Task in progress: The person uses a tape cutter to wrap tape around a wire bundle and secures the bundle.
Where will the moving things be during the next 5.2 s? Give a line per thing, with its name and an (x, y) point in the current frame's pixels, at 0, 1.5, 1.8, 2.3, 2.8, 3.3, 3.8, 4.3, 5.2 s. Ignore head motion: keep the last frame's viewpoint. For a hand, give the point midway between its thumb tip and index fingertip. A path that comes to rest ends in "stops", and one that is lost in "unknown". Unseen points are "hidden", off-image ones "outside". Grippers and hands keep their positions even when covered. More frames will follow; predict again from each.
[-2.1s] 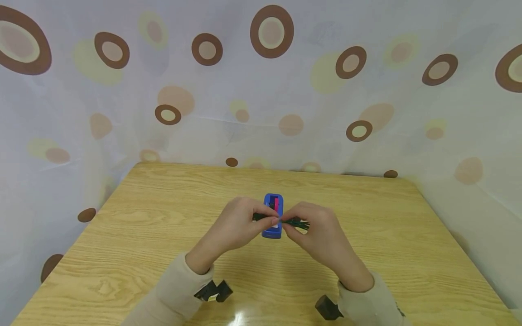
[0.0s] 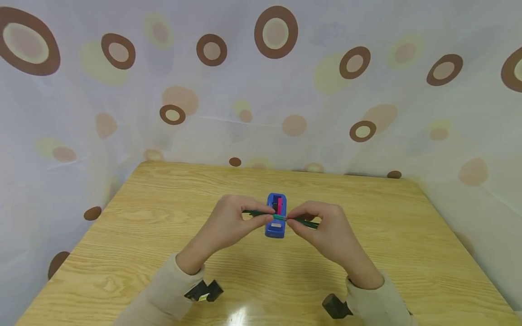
green wire bundle: (281, 218) (284, 220) (283, 227) (280, 240) (276, 252) (274, 263) (272, 274) (271, 282) (270, 287)
left hand: (279, 215) (269, 217) (267, 222) (264, 238) (261, 249) (259, 259) (258, 271) (258, 279) (256, 285)
right hand: (292, 220) (307, 222) (306, 229) (303, 241) (299, 253) (296, 264) (295, 272) (293, 280) (291, 284)

